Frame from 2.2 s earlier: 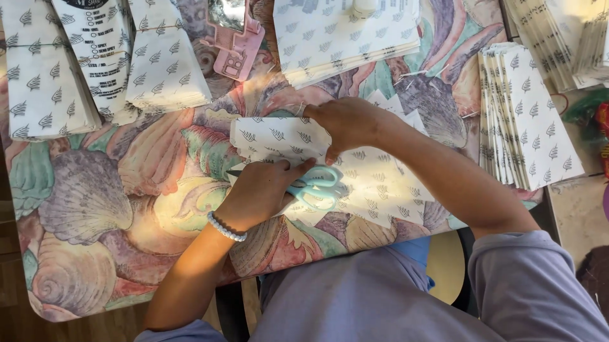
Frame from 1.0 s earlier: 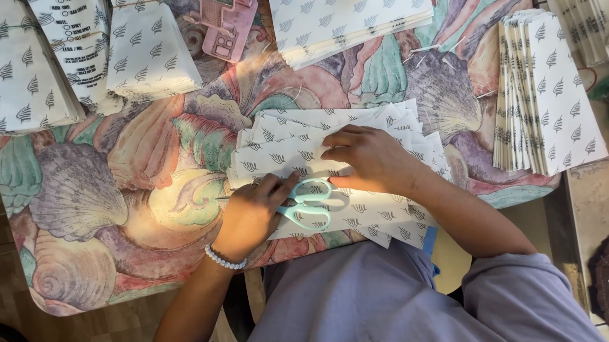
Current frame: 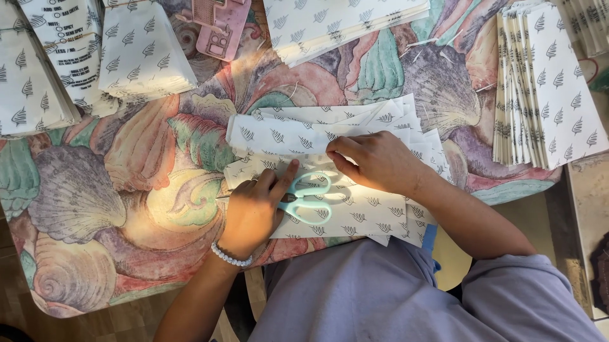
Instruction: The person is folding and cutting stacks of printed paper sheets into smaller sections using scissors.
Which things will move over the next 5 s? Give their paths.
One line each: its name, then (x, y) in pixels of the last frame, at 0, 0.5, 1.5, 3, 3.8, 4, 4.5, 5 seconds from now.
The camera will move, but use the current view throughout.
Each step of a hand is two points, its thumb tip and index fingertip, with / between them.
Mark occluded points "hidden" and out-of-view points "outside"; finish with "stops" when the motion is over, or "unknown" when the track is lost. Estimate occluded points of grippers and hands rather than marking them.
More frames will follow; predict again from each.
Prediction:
light blue scissors: (293, 202) (290, 220) (317, 236) (216, 179) (216, 196) stops
stack of leaf-printed paper bags: (343, 176) (342, 180) (348, 194) (386, 112) (406, 114) (400, 124) (397, 119) (379, 110)
left hand: (280, 193)/(297, 164) (291, 207)/(295, 185) (315, 224)/(320, 202) (238, 188)/(191, 170) (404, 169)/(340, 82) (409, 179)/(347, 89) (398, 177)/(344, 98) (404, 180)/(334, 115)
right hand: (335, 156)/(336, 154) (312, 151)/(318, 106) (324, 191)/(324, 145) (400, 117)/(405, 76) (388, 155)/(406, 101) (390, 153)/(406, 99) (384, 156)/(399, 105) (391, 159)/(405, 98)

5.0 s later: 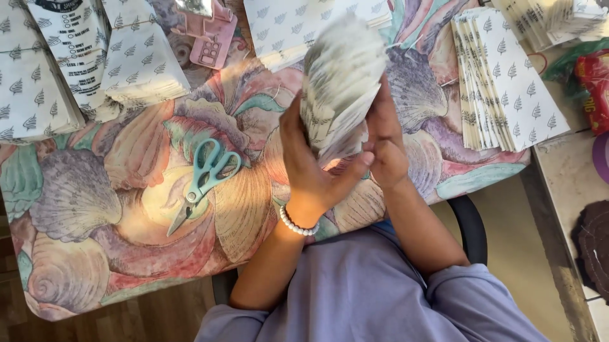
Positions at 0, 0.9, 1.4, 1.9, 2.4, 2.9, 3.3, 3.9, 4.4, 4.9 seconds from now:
stack of leaf-printed paper bags: (341, 90) (346, 106) (335, 125) (312, 166) (297, 171) (300, 160) (272, 190) (299, 175) (289, 178) (288, 177)
single leaf-printed paper bag: hidden hidden hidden hidden (343, 135) (323, 133) (314, 138) (310, 134) (310, 134) hidden
left hand: (368, 151)/(301, 96) (350, 141)/(313, 111) (340, 150)/(328, 145) (317, 157)/(306, 157) (293, 160)/(285, 153) (288, 146)/(280, 138) (256, 180)/(253, 162) (286, 163)/(277, 159) (276, 169)/(263, 161) (277, 170)/(264, 164)
right hand: (364, 144)/(369, 87) (356, 148)/(349, 110) (359, 155)/(345, 124) (340, 160)/(338, 161) (326, 114)/(325, 113) (319, 135)/(308, 128) (322, 149)/(314, 147) (329, 152)/(324, 141) (325, 151)/(319, 131) (323, 138)/(323, 111)

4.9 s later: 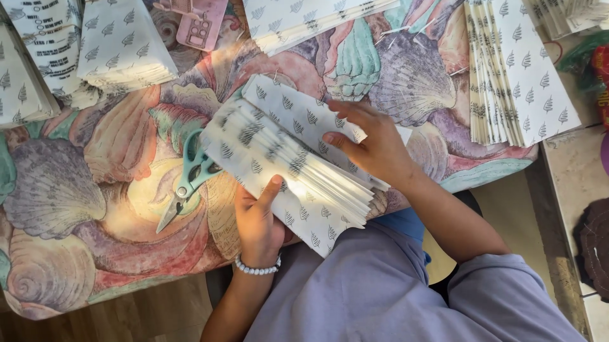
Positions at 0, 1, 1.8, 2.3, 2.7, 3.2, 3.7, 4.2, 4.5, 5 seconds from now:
stack of leaf-printed paper bags: (287, 176) (292, 164) (292, 164) (291, 167) (290, 169) (293, 169) (293, 168) (294, 171) (294, 170) (299, 167)
left hand: (276, 169)/(262, 162) (287, 156)/(274, 149) (287, 158)/(273, 153) (288, 160)/(276, 158) (286, 160)/(273, 158) (293, 160)/(279, 159) stops
right hand: (324, 134)/(325, 106) (328, 148)/(327, 126) (338, 123)/(338, 102) (331, 146)/(329, 114) (349, 126)/(344, 111) (343, 145)/(342, 117) (349, 124)/(347, 108) (352, 124)/(354, 110) (338, 139)/(338, 122) (333, 153)/(330, 131)

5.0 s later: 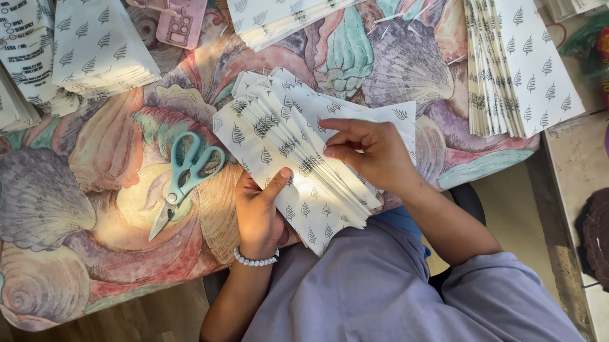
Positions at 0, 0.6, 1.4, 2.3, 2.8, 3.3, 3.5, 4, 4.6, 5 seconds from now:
right hand: (327, 151)/(323, 128) (319, 156)/(312, 130) (329, 155)/(331, 120) (347, 132)/(360, 94) (346, 134)/(355, 104) (355, 129)/(355, 108) (332, 144)/(340, 122) (349, 132)/(369, 93) (356, 129)/(373, 92) (347, 144)/(347, 142)

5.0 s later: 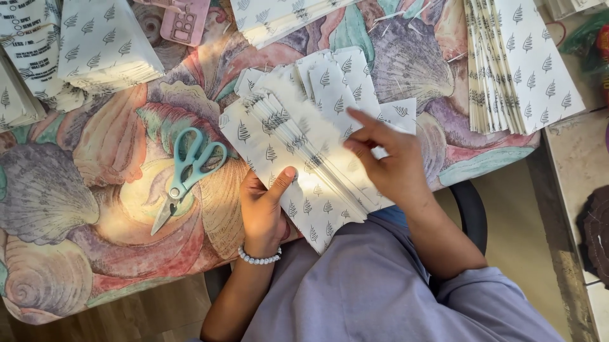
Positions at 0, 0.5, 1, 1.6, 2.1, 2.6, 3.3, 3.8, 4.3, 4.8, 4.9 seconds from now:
stack of leaf-printed paper bags: (290, 168) (294, 170) (294, 170) (305, 162) (308, 166) stops
left hand: (293, 161)/(281, 164) (297, 162)/(283, 163) (298, 163)/(284, 163) (308, 152)/(292, 151) (312, 153)/(297, 153) (311, 155)/(296, 154) (307, 156)/(293, 153) (309, 155)/(295, 153) (315, 154)/(300, 152) stops
right hand: (349, 140)/(348, 138) (330, 159)/(331, 145) (356, 124)/(372, 88) (352, 135)/(364, 107) (358, 131)/(369, 104) (351, 146)/(365, 111) (355, 134)/(375, 98) (354, 147)/(365, 108) (354, 144)/(368, 105) (364, 131)/(382, 101) (361, 135)/(381, 101)

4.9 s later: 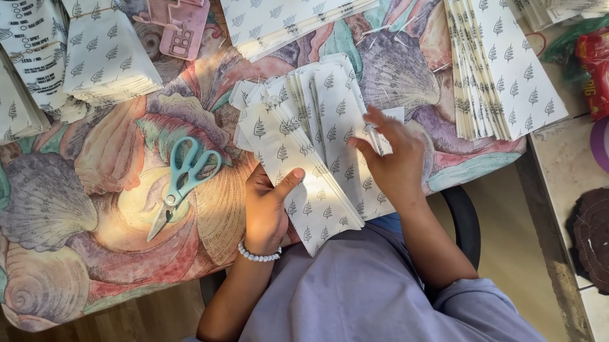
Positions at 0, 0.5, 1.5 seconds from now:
right hand: (348, 143)/(367, 111) (349, 146)/(365, 111) (355, 142)/(358, 122)

